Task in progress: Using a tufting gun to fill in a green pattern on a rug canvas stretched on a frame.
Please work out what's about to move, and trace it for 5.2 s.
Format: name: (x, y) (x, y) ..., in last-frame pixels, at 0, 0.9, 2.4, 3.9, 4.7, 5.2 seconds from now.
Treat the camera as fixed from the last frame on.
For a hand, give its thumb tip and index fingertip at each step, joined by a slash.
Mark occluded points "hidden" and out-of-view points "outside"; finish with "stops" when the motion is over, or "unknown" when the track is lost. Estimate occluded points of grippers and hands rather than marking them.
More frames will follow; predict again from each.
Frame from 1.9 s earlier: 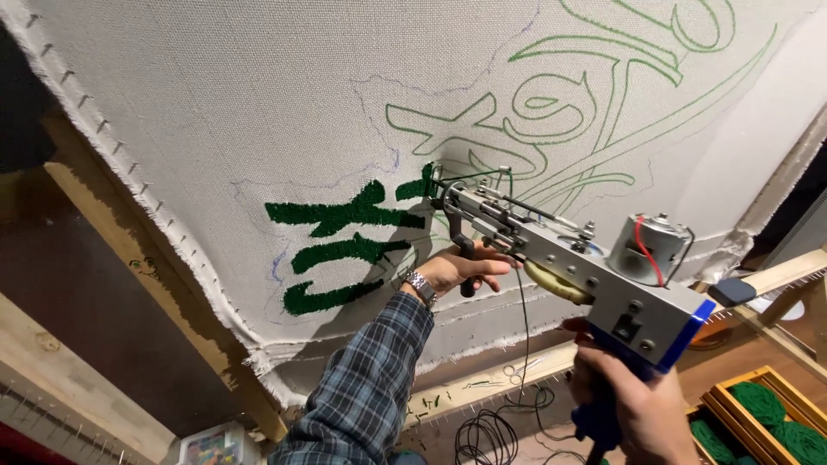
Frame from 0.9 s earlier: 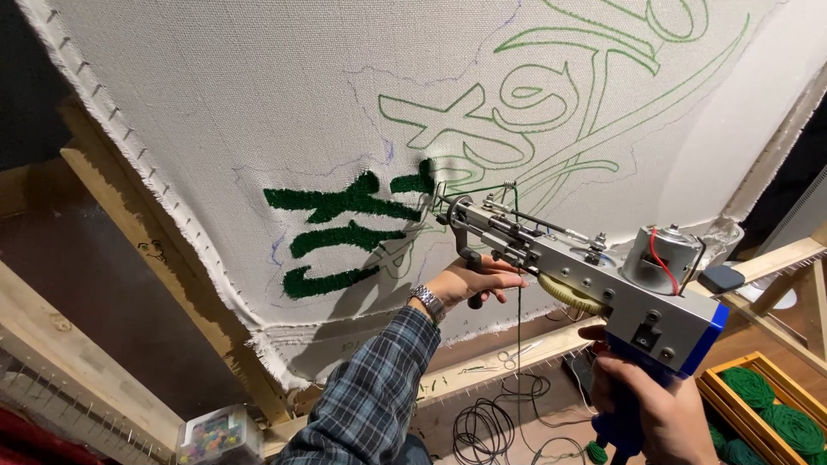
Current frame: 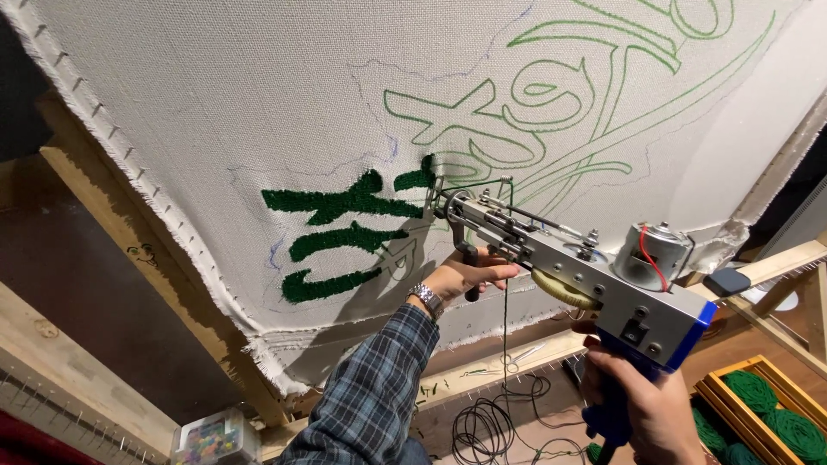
grey and blue tufting gun: (594, 278) (642, 332) (651, 339) (652, 342) (651, 346) (632, 347)
left hand: (516, 273)/(509, 273) (430, 191)/(428, 186) (432, 201)/(434, 202) (434, 214)/(436, 212) (450, 231)/(449, 232) (521, 332)/(520, 302)
right hand: (593, 352)/(593, 355) (641, 404)/(617, 374) (651, 422)/(625, 391) (656, 426)/(630, 394) (654, 440)/(629, 393) unknown

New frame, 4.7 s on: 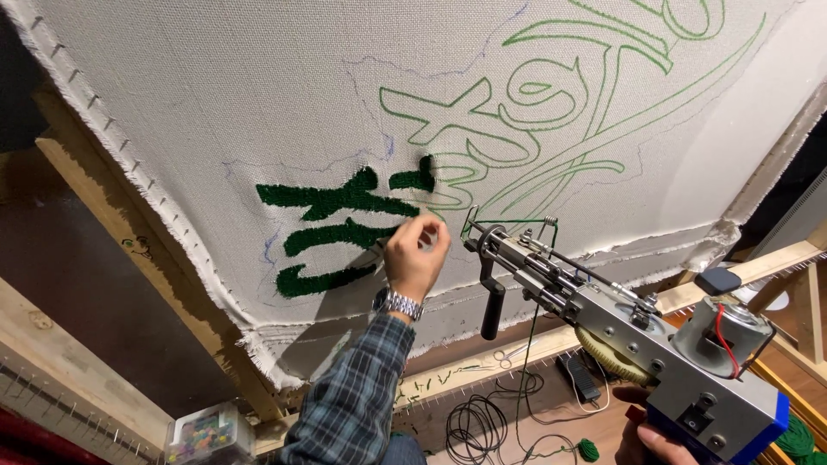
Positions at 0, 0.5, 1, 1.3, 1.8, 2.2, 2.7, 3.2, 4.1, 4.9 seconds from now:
grey and blue tufting gun: (636, 341) (618, 341) (592, 357) (577, 358) (583, 354) (566, 345) (569, 347) (577, 322) (604, 297) (601, 288)
left hand: (441, 227)/(440, 228) (510, 326)/(510, 297) (496, 335)/(483, 321) (477, 339)/(468, 337) (485, 342)/(475, 328) (473, 346)/(463, 347) (469, 350)/(470, 365) (485, 329)/(474, 319) (507, 274)/(496, 265) (509, 265)/(499, 258)

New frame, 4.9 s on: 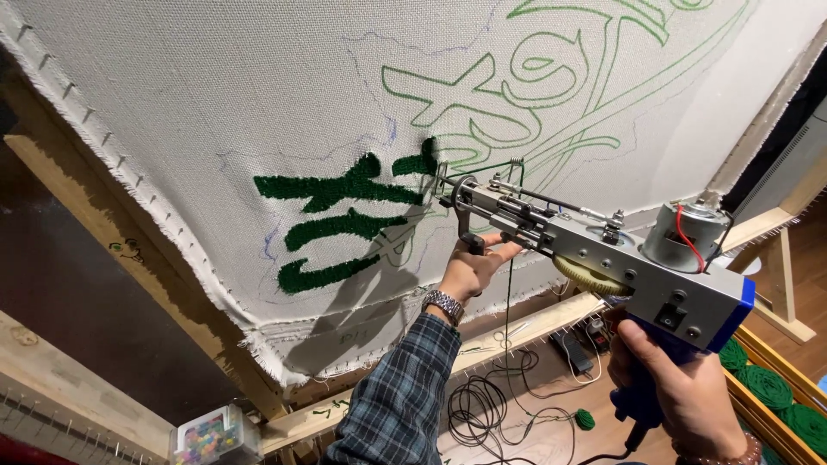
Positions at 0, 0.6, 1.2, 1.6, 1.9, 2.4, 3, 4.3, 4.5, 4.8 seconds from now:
grey and blue tufting gun: (615, 262) (597, 251) (549, 228) (541, 225) (533, 223) (554, 237) (594, 254) (581, 248) (553, 237) (507, 239)
left hand: (518, 244)/(504, 238) (509, 235)/(494, 232) (483, 218)/(475, 214) (447, 242)/(482, 218) (470, 211)/(462, 209) (490, 228)/(485, 224) (515, 246)/(511, 248) (502, 243)/(500, 243) (467, 255)/(488, 229) (462, 222)/(461, 218)
right hand: (622, 324)/(628, 337) (606, 310)/(607, 318) (548, 294)/(553, 293) (540, 282)/(536, 278) (531, 282)/(530, 279) (564, 309)/(577, 287) (610, 324)/(600, 301) (595, 318)/(594, 303) (564, 306)/(560, 290) (528, 303)/(537, 256)

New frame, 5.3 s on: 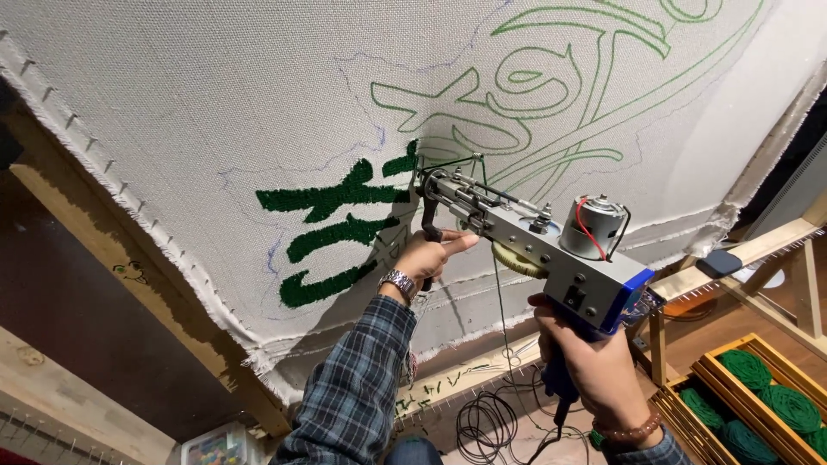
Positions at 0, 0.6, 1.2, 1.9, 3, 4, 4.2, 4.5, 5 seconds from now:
grey and blue tufting gun: (541, 249) (531, 244) (534, 239) (544, 238) (640, 295) (592, 266) (562, 254) (539, 248) (542, 237)
left hand: (475, 240)/(471, 241) (471, 236)/(467, 237) (474, 229)/(468, 230) (477, 224)/(472, 223) (546, 297)/(551, 285) (516, 272)/(521, 262) (504, 252)/(506, 256) (486, 239)/(484, 242) (484, 225)/(487, 225)
right hand: (544, 319)/(538, 299) (533, 313)/(560, 305) (534, 308)/(539, 299) (543, 306)/(538, 292) (656, 375)/(633, 354) (601, 342)/(586, 325) (574, 333)/(562, 312) (535, 316)/(546, 313) (536, 298)/(545, 309)

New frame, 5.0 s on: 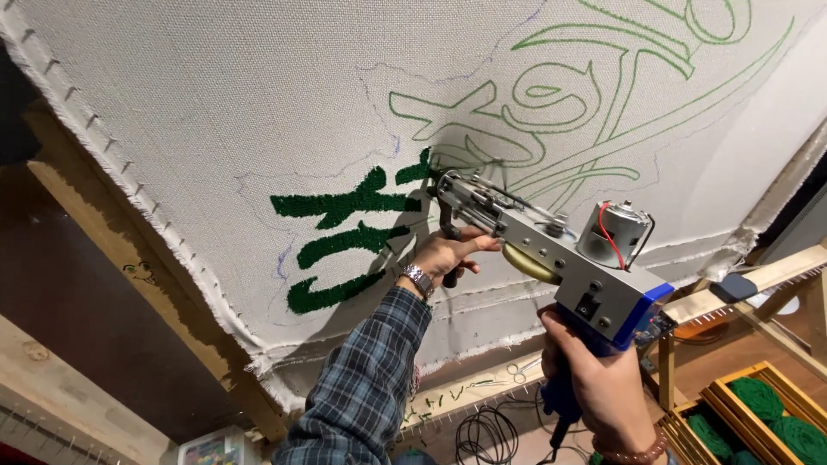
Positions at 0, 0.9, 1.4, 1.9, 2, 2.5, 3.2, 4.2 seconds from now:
grey and blue tufting gun: (553, 256) (653, 316) (665, 324) (636, 313) (633, 310) (604, 288) (549, 258) (582, 266)
left hand: (493, 240)/(496, 240) (551, 295)/(550, 294) (558, 313)/(559, 305) (551, 313)/(546, 314) (547, 312)/(543, 312) (529, 288)/(532, 283) (496, 250)/(494, 253) (513, 256)/(510, 254)
right hand: (545, 321)/(553, 332) (656, 394)/(646, 384) (675, 409)/(648, 386) (645, 395)/(644, 399) (643, 391)/(643, 396) (610, 366)/(612, 367) (549, 329)/(555, 322) (580, 336)/(580, 336)

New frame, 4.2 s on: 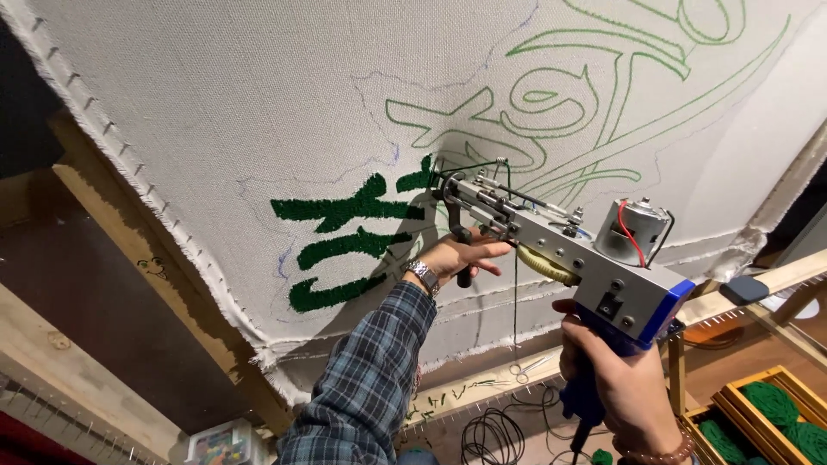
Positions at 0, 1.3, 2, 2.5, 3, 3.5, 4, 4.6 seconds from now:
grey and blue tufting gun: (571, 257) (667, 314) (667, 322) (629, 303) (614, 288) (569, 266) (542, 255) (549, 243)
left hand: (506, 249)/(504, 248) (560, 285)/(558, 286) (560, 293)/(551, 305) (539, 298)/(541, 293) (533, 293)/(532, 293) (513, 264)/(517, 261) (496, 248)/(492, 250) (498, 234)/(501, 232)
right hand: (565, 323)/(566, 323) (668, 388)/(641, 362) (673, 400)/(653, 380) (634, 380)/(616, 365) (622, 363)/(618, 354) (575, 342)/(572, 328) (543, 328)/(552, 320) (546, 312)/(547, 309)

